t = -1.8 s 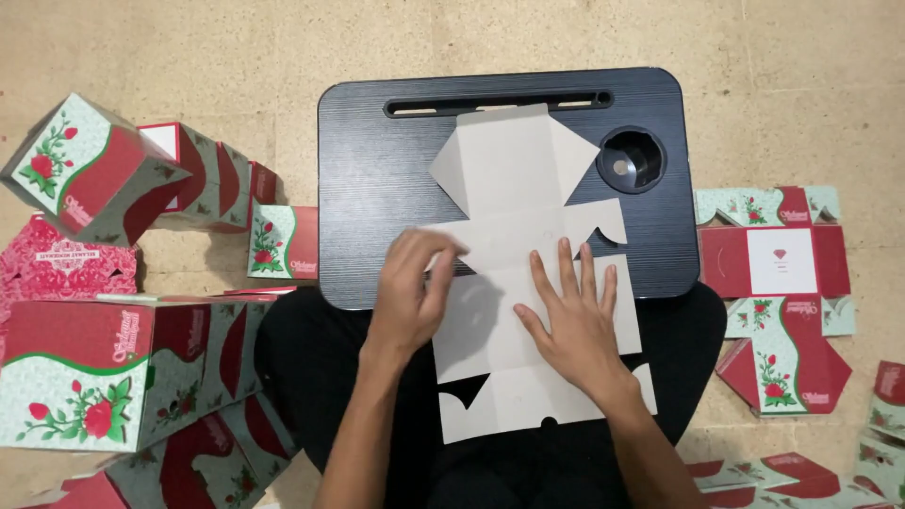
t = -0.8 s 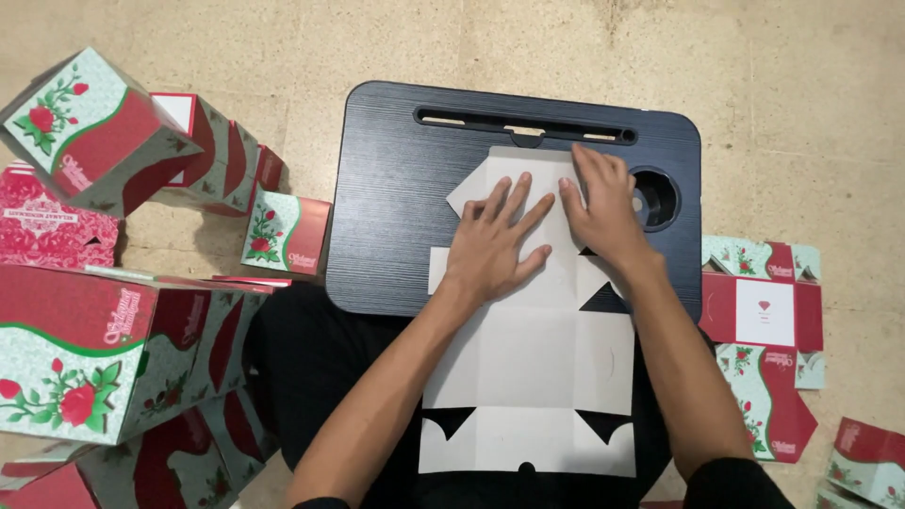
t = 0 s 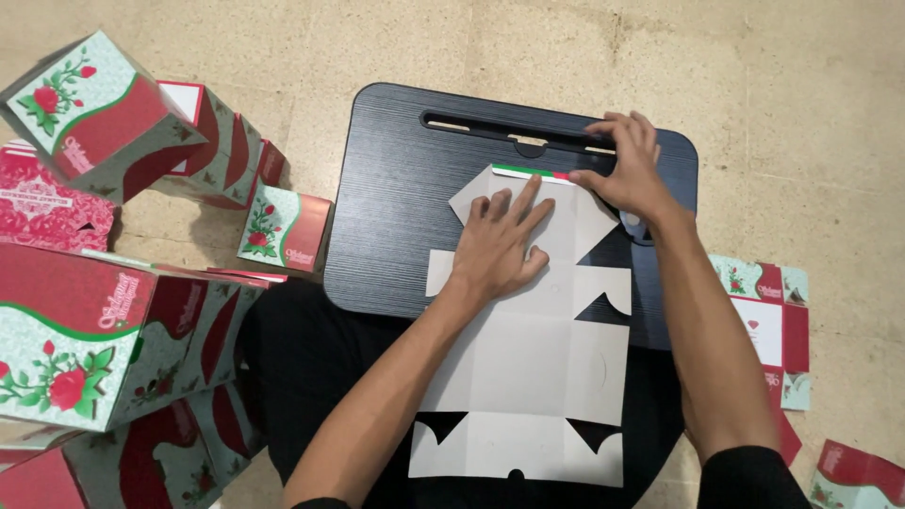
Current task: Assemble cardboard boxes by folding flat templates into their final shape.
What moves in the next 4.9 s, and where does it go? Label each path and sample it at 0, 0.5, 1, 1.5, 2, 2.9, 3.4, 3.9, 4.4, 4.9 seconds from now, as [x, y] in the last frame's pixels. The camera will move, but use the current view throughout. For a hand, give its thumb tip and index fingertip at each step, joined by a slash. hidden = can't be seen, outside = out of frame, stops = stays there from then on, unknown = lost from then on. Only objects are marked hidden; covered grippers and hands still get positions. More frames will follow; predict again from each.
flat cardboard box template with grey inner side: [526, 311] [523, 311] [525, 316] [531, 318] [527, 320] [535, 322] [538, 319] [557, 326] [539, 330] [533, 332]
left hand: [538, 251]/[553, 203] [545, 253]/[550, 203] [553, 252]/[542, 214] [535, 230]/[510, 182] [531, 234]/[521, 183] [576, 235]/[557, 188] [537, 227]/[514, 191] [581, 252]/[564, 209] [585, 255]/[544, 203] [591, 263]/[541, 196]
right hand: [570, 178]/[587, 133] [504, 175]/[520, 101] [480, 171]/[507, 98] [568, 177]/[588, 118] [574, 182]/[588, 125] [576, 187]/[592, 126] [576, 185]/[593, 128] [590, 173]/[598, 131] [599, 190]/[580, 172] [607, 222]/[594, 184]

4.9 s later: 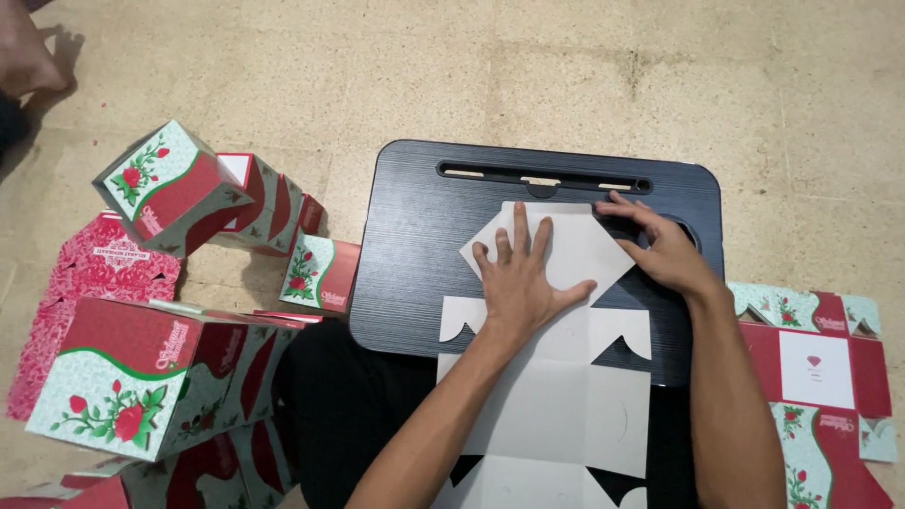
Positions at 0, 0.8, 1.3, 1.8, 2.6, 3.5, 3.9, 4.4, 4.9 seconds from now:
left hand: [597, 286]/[547, 224] [558, 248]/[557, 218] [557, 248]/[560, 218] [555, 251]/[557, 219] [556, 255]/[557, 220] [494, 276]/[452, 232] [492, 284]/[457, 246] [505, 256]/[510, 249] [503, 260]/[519, 240]
right hand: [615, 245]/[599, 210] [570, 279]/[628, 192] [578, 210]/[623, 152] [572, 290]/[601, 216] [570, 229]/[605, 170] [566, 284]/[598, 237] [605, 273]/[645, 233] [596, 269]/[591, 254] [589, 267]/[594, 258]

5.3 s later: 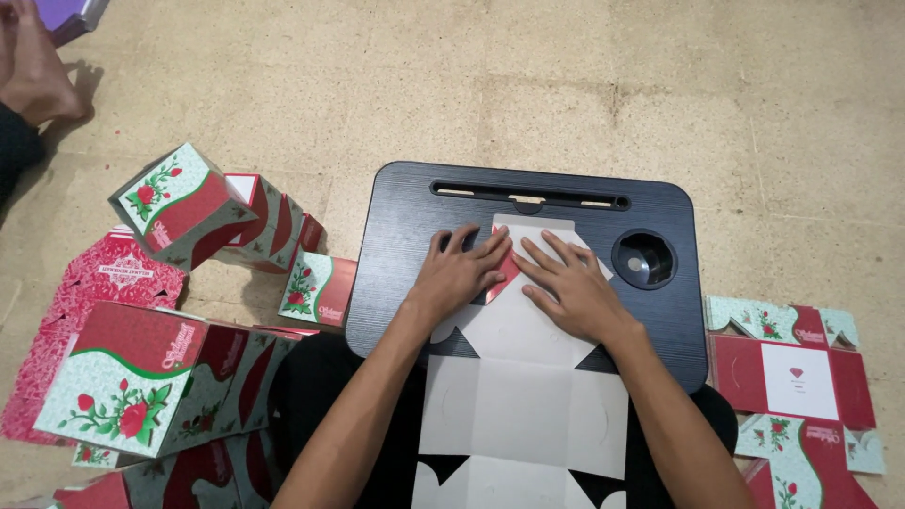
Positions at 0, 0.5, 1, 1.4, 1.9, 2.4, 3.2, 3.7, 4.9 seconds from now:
flat cardboard box template with grey inner side: [527, 361] [528, 359] [528, 359] [528, 361] [528, 360] [527, 358] [525, 356] [519, 347] [523, 337]
left hand: [507, 276]/[509, 245] [506, 271]/[511, 251] [499, 256]/[502, 242] [505, 280]/[509, 241] [500, 261]/[510, 241] [504, 289]/[510, 236] [482, 276]/[494, 243] [545, 331]/[546, 296] [549, 327]/[560, 315]
right hand: [522, 288]/[512, 261] [526, 284]/[513, 259] [527, 282]/[514, 260] [528, 282]/[516, 261] [532, 279]/[516, 262] [530, 276]/[517, 259] [544, 264]/[527, 249] [535, 253]/[518, 232] [593, 321]/[584, 287]

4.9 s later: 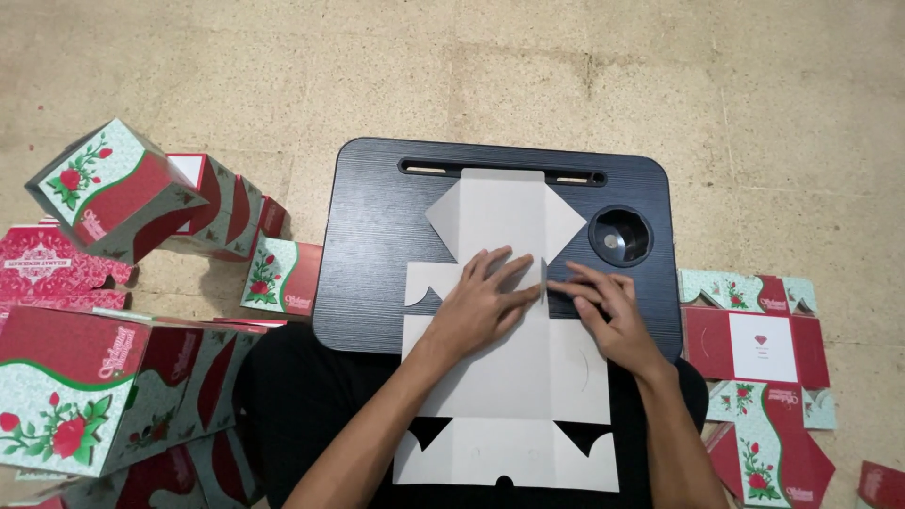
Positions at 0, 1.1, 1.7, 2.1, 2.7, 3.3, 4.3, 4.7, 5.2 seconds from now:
left hand: [530, 306]/[541, 293] [527, 291]/[529, 276] [529, 287]/[529, 276] stops
right hand: [574, 298]/[564, 264] [541, 303]/[542, 273] [542, 285]/[546, 276] [549, 261]/[564, 261] [549, 262]/[566, 258] [538, 307]/[557, 268] [546, 305]/[557, 264] [547, 283]/[558, 259] [549, 276]/[561, 257]

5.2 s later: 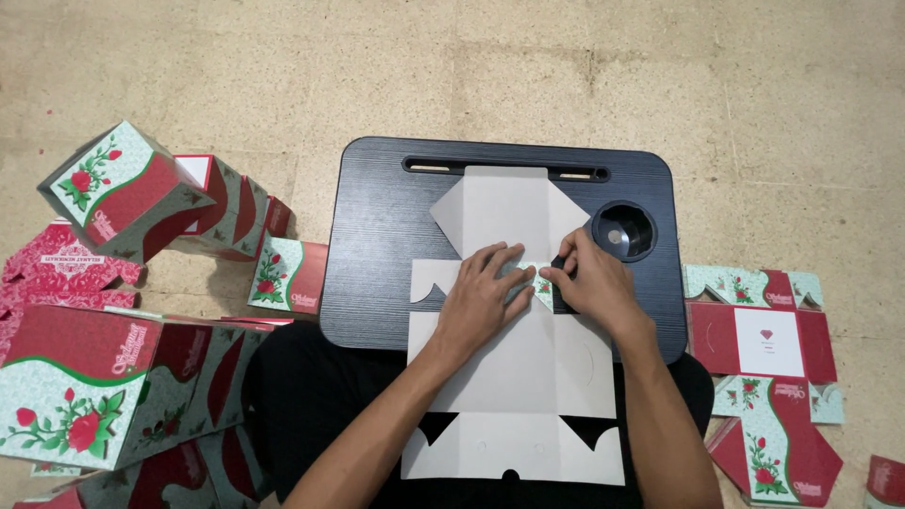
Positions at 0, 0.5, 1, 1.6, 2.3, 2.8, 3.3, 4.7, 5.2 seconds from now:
flat cardboard box template with grey inner side: [508, 314] [508, 314] [509, 314] [516, 318] [525, 317] stops
left hand: [534, 286]/[527, 280] [532, 288]/[528, 276] [538, 285]/[526, 245] [514, 270]/[512, 235] [486, 265]/[465, 237] [479, 301]/[467, 273] [487, 282]/[458, 264] [498, 289]/[519, 284] [485, 278]/[491, 272]
right hand: [550, 278]/[562, 259] [548, 309]/[556, 265] [544, 313]/[538, 300] [503, 333]/[513, 296] [514, 326]/[511, 279] [519, 326]/[515, 280] [519, 325]/[515, 281] [521, 319]/[517, 273] [521, 317]/[515, 272]

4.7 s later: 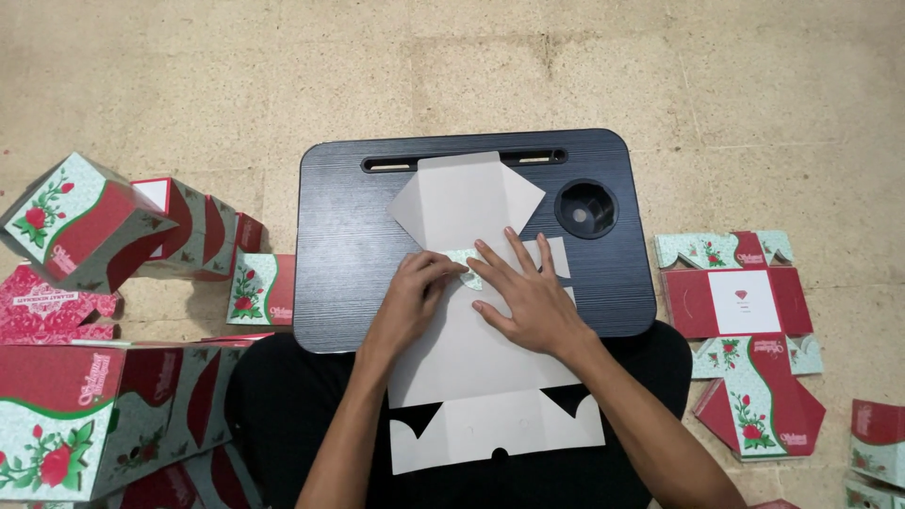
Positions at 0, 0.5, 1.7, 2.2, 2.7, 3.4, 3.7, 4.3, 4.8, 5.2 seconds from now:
left hand: [448, 279]/[467, 271] [435, 270]/[439, 263] [442, 303]/[438, 269] [441, 295]/[438, 271] [438, 264]/[436, 264] [441, 242]/[427, 245] [438, 234]/[430, 266] [388, 268]/[386, 247] [511, 355]/[490, 296] [514, 348]/[512, 300]
right hand: [473, 305]/[465, 261] [472, 303]/[463, 260] [470, 305]/[461, 263] [470, 305]/[461, 264] [467, 305]/[459, 264] [465, 305]/[461, 259] [466, 302]/[465, 256] [469, 295]/[465, 250] [490, 269]/[468, 249] [567, 258]/[548, 255]

